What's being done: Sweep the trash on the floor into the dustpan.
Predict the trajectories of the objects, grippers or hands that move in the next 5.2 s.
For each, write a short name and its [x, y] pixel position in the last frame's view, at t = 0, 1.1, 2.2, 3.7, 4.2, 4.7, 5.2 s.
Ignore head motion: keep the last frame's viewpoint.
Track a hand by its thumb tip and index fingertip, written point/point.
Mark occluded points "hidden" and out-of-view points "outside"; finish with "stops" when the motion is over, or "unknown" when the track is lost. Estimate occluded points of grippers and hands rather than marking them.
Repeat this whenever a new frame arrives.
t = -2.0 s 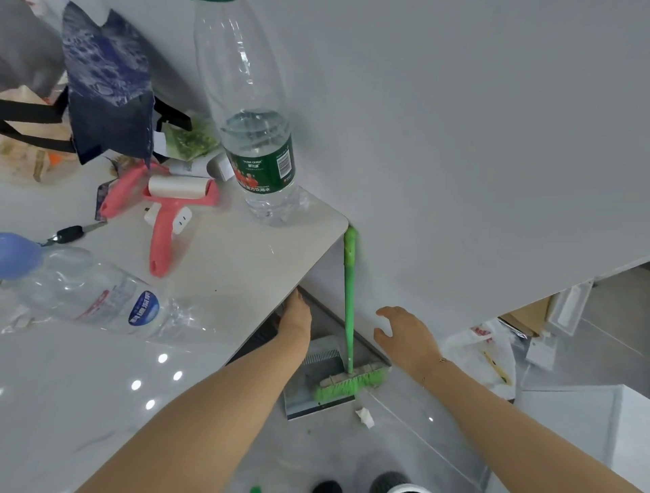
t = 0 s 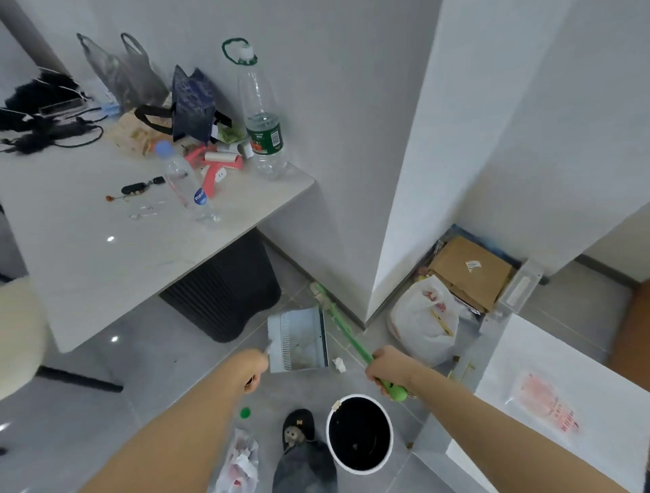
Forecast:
green broom: [347, 332] [347, 419] [333, 422] [206, 474] [233, 478] outside outside
gray long-handled dustpan: [295, 342] outside outside outside outside outside outside
flat white printed packet: hidden [191, 456] [191, 456] [191, 456] [213, 487] outside outside
left hand: [255, 371]/[259, 377] outside outside outside outside outside outside
right hand: [375, 375]/[378, 377] outside outside outside outside outside outside

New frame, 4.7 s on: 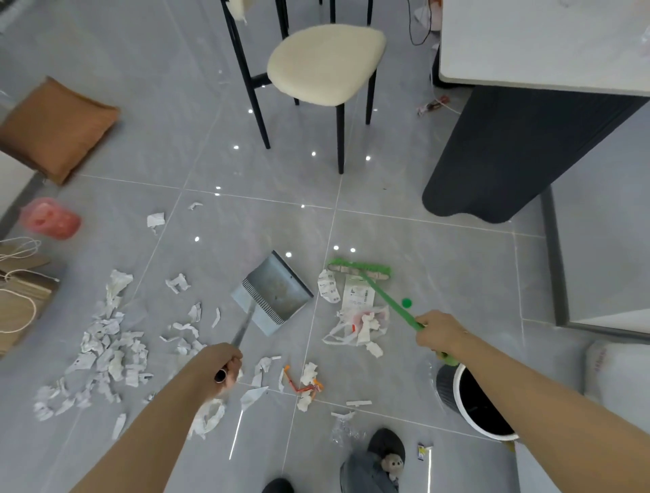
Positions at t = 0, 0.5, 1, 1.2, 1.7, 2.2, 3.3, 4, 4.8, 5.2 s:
green broom: [381, 292] [426, 311] [345, 331] [345, 323] [354, 357] [290, 323] [268, 258] [285, 218] [287, 290] [237, 299]
gray long-handled dustpan: [270, 295] [269, 318] [247, 314] [240, 294] [236, 297] [246, 320] [177, 275] [176, 270] [174, 280] [176, 282]
white and red plastic bag: [357, 325] [357, 325] [325, 329] [316, 331] [308, 332] [276, 305] [188, 256] [197, 257] [194, 263] [185, 266]
flat white printed packet: [357, 295] [352, 289] [352, 289] [333, 279] [305, 276] [305, 276] [237, 237] [247, 251] [234, 274] [195, 281]
patterned white paper scrap: [328, 286] [328, 286] [328, 286] [323, 267] [307, 227] [307, 227] [307, 227] [307, 224] [290, 273] [238, 303]
green bottle cap: [406, 302] [406, 302] [367, 298] [355, 296] [283, 265] [283, 265] [283, 265] [283, 265] hidden hidden
small white tissue wad: [374, 349] [374, 349] [374, 349] [374, 349] [374, 349] [303, 320] [235, 270] [251, 277] hidden hidden
left hand: [240, 360]/[238, 358] [173, 323]/[187, 319] [183, 299]/[185, 301] [180, 284]/[182, 283] [173, 276]/[176, 275] [197, 293]/[195, 299] [102, 270]/[104, 272] [116, 258]/[115, 261] [125, 269]/[125, 273] [127, 276]/[127, 278]
right hand: [422, 337]/[417, 333] [441, 359]/[443, 361] [332, 375]/[337, 374] [346, 371]/[346, 371] [340, 408]/[339, 407] [285, 368]/[286, 367] [282, 295]/[291, 289] [292, 245]/[304, 243] [286, 329]/[296, 328] [251, 339]/[258, 337]

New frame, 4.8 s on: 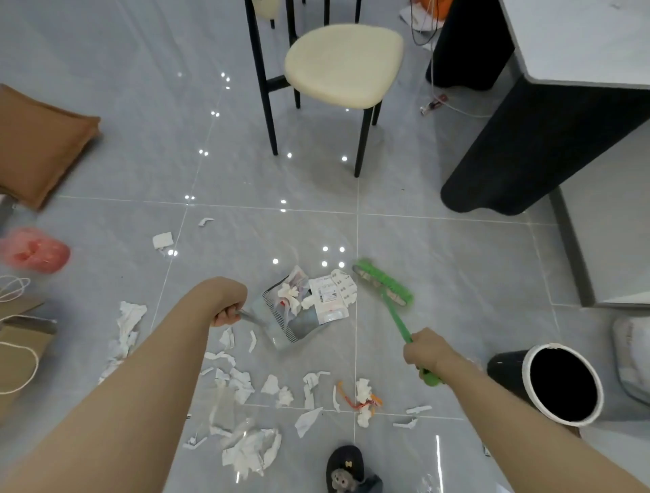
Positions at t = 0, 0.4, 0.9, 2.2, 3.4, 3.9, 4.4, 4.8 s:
green broom: [393, 310] [356, 327] [440, 360] outside outside outside outside outside
gray long-handled dustpan: [286, 315] [292, 319] [332, 337] outside outside outside outside outside
white and red plastic bag: [289, 292] [283, 296] [305, 316] outside outside outside outside outside
flat white printed packet: [328, 299] [300, 313] [331, 321] outside outside outside outside outside
patterned white paper scrap: [345, 287] [301, 326] [331, 325] [568, 382] [587, 422] [570, 429] [553, 419] [567, 430]
green bottle cap: hidden hidden hidden hidden [462, 347] [451, 350] [446, 343] [457, 353]
left hand: [227, 310]/[235, 315] [234, 318]/[243, 321] [279, 371]/[286, 368] outside outside outside outside outside
right hand: [409, 353]/[410, 350] [392, 371]/[387, 367] [461, 413]/[461, 410] unknown

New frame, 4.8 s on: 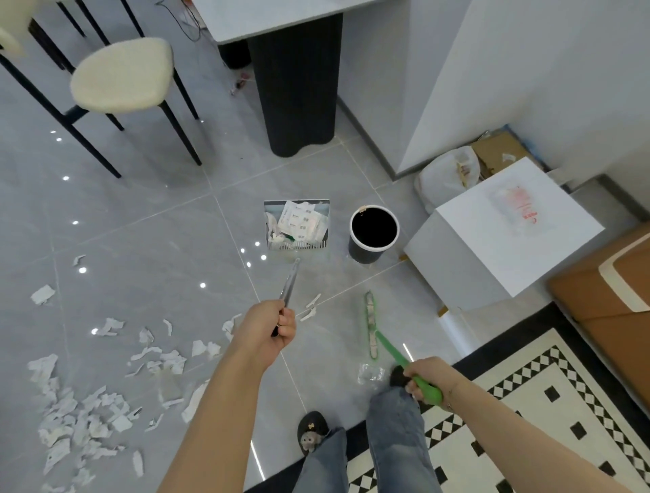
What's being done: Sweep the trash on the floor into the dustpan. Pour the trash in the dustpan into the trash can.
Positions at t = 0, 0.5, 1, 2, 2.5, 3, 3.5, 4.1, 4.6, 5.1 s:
green broom: [386, 344] [377, 375] [372, 378] [378, 327] [409, 288] [478, 220] [521, 160] [492, 174] [501, 175] [502, 181]
gray long-handled dustpan: [297, 229] [296, 222] [295, 227] [280, 214] [314, 184] [385, 139] [401, 147] [424, 153] [443, 149] [441, 152]
white and red plastic bag: [274, 229] [272, 222] [273, 224] [260, 216] [283, 194] [332, 157] [355, 159] [395, 162] [412, 161] [416, 172]
flat white printed packet: [300, 221] [298, 214] [298, 220] [283, 206] [317, 175] [389, 133] [410, 143] [437, 162] [452, 162] [451, 174]
patterned white paper scrap: [318, 230] [315, 222] [313, 229] [303, 215] [338, 186] hidden hidden hidden hidden hidden
green bottle cap: [289, 238] [288, 229] [289, 235] [273, 224] hidden hidden hidden hidden hidden hidden
left hand: [284, 309]/[291, 304] [279, 300]/[286, 297] [276, 303]/[285, 302] [266, 301]/[275, 299] [293, 274]/[301, 268] [354, 218]/[367, 211] [361, 213]/[374, 203] [391, 206]/[390, 204] [410, 219]/[420, 217] [408, 230]/[417, 225]
right hand: [408, 380]/[408, 382] [387, 420]/[387, 416] [378, 420]/[380, 412] [402, 362]/[401, 362] [448, 314]/[448, 313] [517, 208]/[523, 207] [588, 146]/[581, 154] [528, 221]/[510, 216] [533, 224]/[517, 216] [536, 231]/[520, 223]

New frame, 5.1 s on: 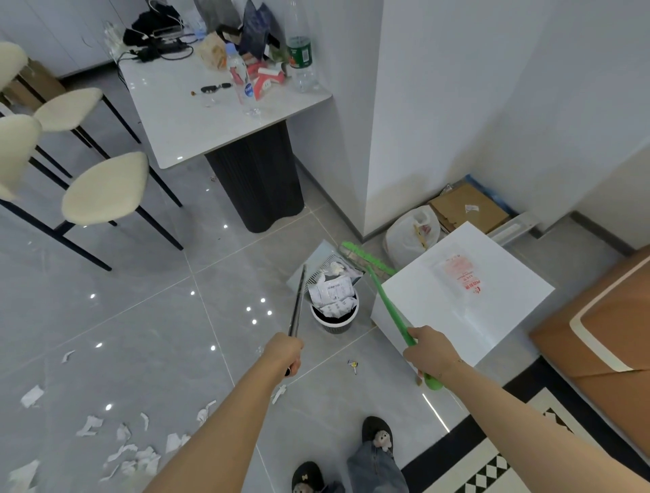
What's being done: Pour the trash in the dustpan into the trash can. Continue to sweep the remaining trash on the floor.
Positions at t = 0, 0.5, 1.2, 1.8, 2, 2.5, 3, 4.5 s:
green broom: [383, 296] [387, 293] [381, 289] [367, 297] [359, 310] [351, 349] [339, 320] [233, 384]
gray long-handled dustpan: [323, 274] [321, 268] [319, 263] [300, 268] [280, 279] [258, 315] [262, 292] [131, 375]
white and red plastic bag: [333, 271] [338, 287] [333, 292] stops
left hand: [297, 354]/[299, 353] [294, 358]/[295, 359] [290, 348]/[289, 349] [272, 354]/[274, 352] [262, 363]/[260, 359] [247, 375]/[245, 378] [264, 351]/[263, 350] [144, 425]/[128, 432]
right hand: [412, 350]/[407, 335] [417, 352]/[412, 338] [410, 349]/[405, 334] [399, 353]/[394, 339] [392, 362]/[391, 357] [358, 402]/[357, 402] [347, 355]/[346, 353] [261, 412]/[259, 411]

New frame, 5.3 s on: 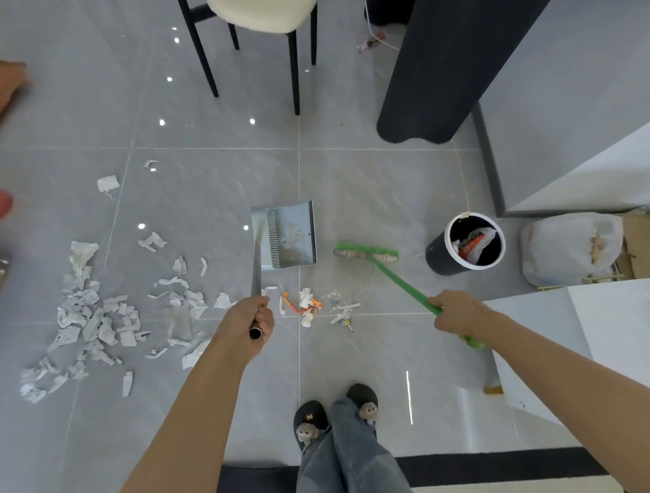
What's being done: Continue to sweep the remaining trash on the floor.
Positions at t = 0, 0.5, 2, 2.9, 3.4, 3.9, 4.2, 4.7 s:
green broom: [391, 275] [408, 319] [295, 337] [219, 365] [310, 364] [310, 326] [289, 354] [270, 443]
gray long-handled dustpan: [281, 237] [322, 235] [206, 238] [171, 233] [232, 292] [217, 326] [205, 352] [181, 362]
orange and white wrapper scraps: [305, 306] [305, 306] [281, 330] [255, 344] [307, 347] [314, 342] stops
left hand: [270, 303]/[261, 302] [296, 295]/[291, 295] [147, 317]/[126, 321] [101, 328]/[81, 338] [157, 375]/[143, 387] [157, 400]/[138, 410] [162, 416]/[138, 427] [156, 439]/[128, 462]
right hand: [439, 315]/[431, 303] [461, 360]/[447, 346] [342, 404]/[338, 388] [249, 415]/[253, 417] [340, 405]/[342, 407] [332, 381]/[326, 368] [317, 412]/[313, 403] outside/[313, 484]

